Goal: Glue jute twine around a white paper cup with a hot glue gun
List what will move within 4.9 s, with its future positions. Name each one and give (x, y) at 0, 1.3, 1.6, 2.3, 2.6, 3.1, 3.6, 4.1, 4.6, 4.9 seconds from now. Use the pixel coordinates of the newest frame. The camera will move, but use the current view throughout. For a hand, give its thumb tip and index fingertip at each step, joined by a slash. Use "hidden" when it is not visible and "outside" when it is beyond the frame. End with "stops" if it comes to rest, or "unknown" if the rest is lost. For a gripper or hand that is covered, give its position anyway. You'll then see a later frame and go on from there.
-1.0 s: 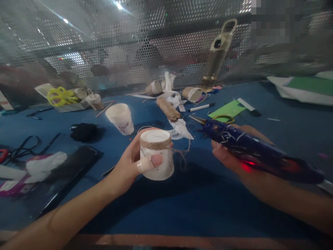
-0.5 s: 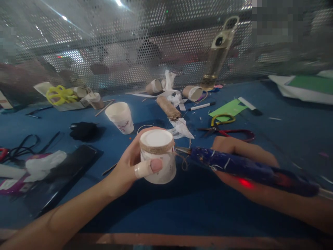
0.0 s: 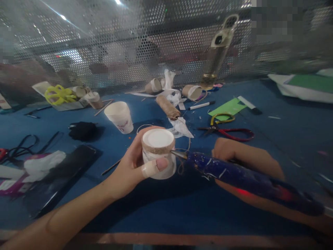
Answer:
blue hot glue gun: (250, 181) (248, 184) (249, 183) (250, 178) (251, 187) (251, 183) (252, 183) (251, 190) (250, 183) (250, 189)
left hand: (163, 159)/(163, 132) (163, 160)/(164, 133) (163, 161)/(165, 134) (161, 163)/(163, 133) (163, 164)/(164, 133) (164, 165)/(165, 134) (164, 168)/(164, 134) (167, 169)/(166, 136) (164, 168)/(165, 133) (166, 169)/(167, 135)

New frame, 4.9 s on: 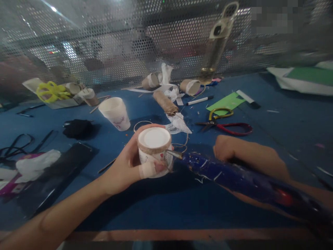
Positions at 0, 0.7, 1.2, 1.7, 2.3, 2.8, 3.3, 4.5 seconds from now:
white paper cup with twine band: (156, 153) (161, 148) (164, 148) (166, 149) (164, 149) (169, 154) (171, 157) (174, 161)
blue hot glue gun: (250, 183) (239, 161) (230, 167) (226, 173) (232, 156) (231, 146) (230, 145) (226, 151)
jute twine strand: (173, 164) (180, 154) (183, 159) (183, 160) (183, 154) (187, 154) (189, 155) (190, 158)
left hand: (162, 166)/(163, 130) (178, 159)/(164, 129) (183, 157)/(167, 129) (186, 158)/(170, 130) (180, 157)/(168, 131) (182, 168)/(174, 135) (182, 174)/(177, 138) (186, 182)/(181, 144)
right hand: (211, 165)/(229, 173) (187, 166)/(201, 157) (188, 165)/(198, 157) (189, 166)/(196, 164) (192, 154)/(201, 151) (189, 151)/(197, 152) (190, 152)/(203, 152) (190, 155)/(203, 156)

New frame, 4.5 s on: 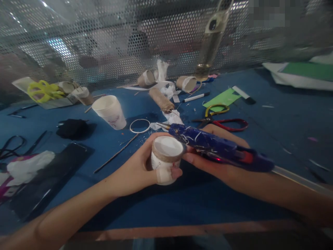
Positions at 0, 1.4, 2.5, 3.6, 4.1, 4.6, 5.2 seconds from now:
white paper cup with twine band: (167, 159) (166, 163) (166, 158) (160, 153) (166, 157) (169, 160) (168, 160)
blue hot glue gun: (219, 147) (218, 145) (217, 139) (224, 145) stops
jute twine strand: (183, 156) (183, 152) (182, 149) (180, 147) (186, 157) (187, 161) (187, 160)
left hand: (179, 179)/(174, 141) (181, 170)/(172, 145) (179, 169)/(172, 136) (170, 168)/(164, 133) (176, 178)/(171, 140) (178, 187)/(173, 147) (176, 188)/(173, 147)
right hand: (184, 152)/(196, 152) (185, 151)/(198, 151) (180, 149)/(193, 147) (187, 146)/(200, 148) (188, 149)/(204, 153) stops

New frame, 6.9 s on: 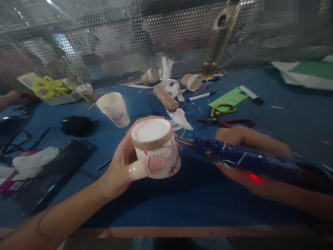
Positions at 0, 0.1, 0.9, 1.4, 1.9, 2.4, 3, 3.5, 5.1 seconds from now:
blue hot glue gun: (256, 162) (255, 161) (254, 163) (253, 161) (253, 163) (253, 170) (253, 172) hidden (251, 168)
jute twine strand: (179, 142) (179, 143) (179, 144) (178, 144) (178, 143) (178, 141) (177, 140) (175, 143) (175, 151)
left hand: (158, 162)/(162, 122) (157, 164)/(161, 122) (159, 162)/(161, 122) (159, 162)/(160, 121) (157, 159)/(159, 120) (165, 161)/(161, 121) (169, 161)/(163, 123) (167, 157)/(161, 121) (167, 162)/(162, 125)

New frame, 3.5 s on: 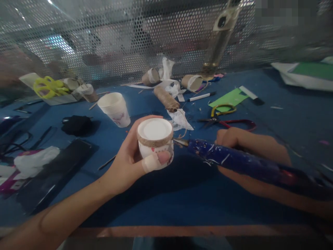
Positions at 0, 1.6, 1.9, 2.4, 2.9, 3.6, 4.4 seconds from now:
jute twine strand: (177, 142) (177, 150) (175, 151) (175, 153) (174, 153) (175, 149) (174, 149)
left hand: (168, 156)/(162, 121) (168, 161)/(163, 125) (165, 161)/(160, 127) (165, 162)/(162, 127) (165, 162)/(160, 127) (164, 161)/(159, 124) (167, 160)/(161, 126)

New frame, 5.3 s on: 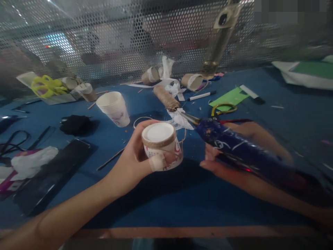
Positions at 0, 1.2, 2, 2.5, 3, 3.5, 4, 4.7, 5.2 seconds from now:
white paper cup with twine band: (162, 146) (168, 149) (167, 149) (170, 153) (172, 156) (174, 159) stops
blue hot glue gun: (253, 156) (243, 158) (238, 143) (238, 141) (236, 143) (233, 146) (233, 148) (230, 143) (229, 142)
jute twine strand: (181, 149) (188, 151) (188, 147) (190, 147) (191, 148) (192, 150) (193, 149) (194, 148) (192, 147)
left hand: (174, 163)/(163, 127) (186, 160)/(168, 132) (183, 158)/(167, 132) (183, 164)/(171, 135) (184, 171)/(173, 136) (184, 175)/(176, 140) (184, 180)/(176, 142) (190, 175)/(179, 138) (189, 170)/(179, 142)
right hand: (197, 160)/(217, 154) (194, 152)/(206, 157) (194, 143)/(209, 144) (194, 142)/(212, 143) (192, 142)/(211, 146) (193, 145)/(207, 147) (193, 150)/(206, 151) (192, 145)/(205, 146) (191, 146)/(205, 147)

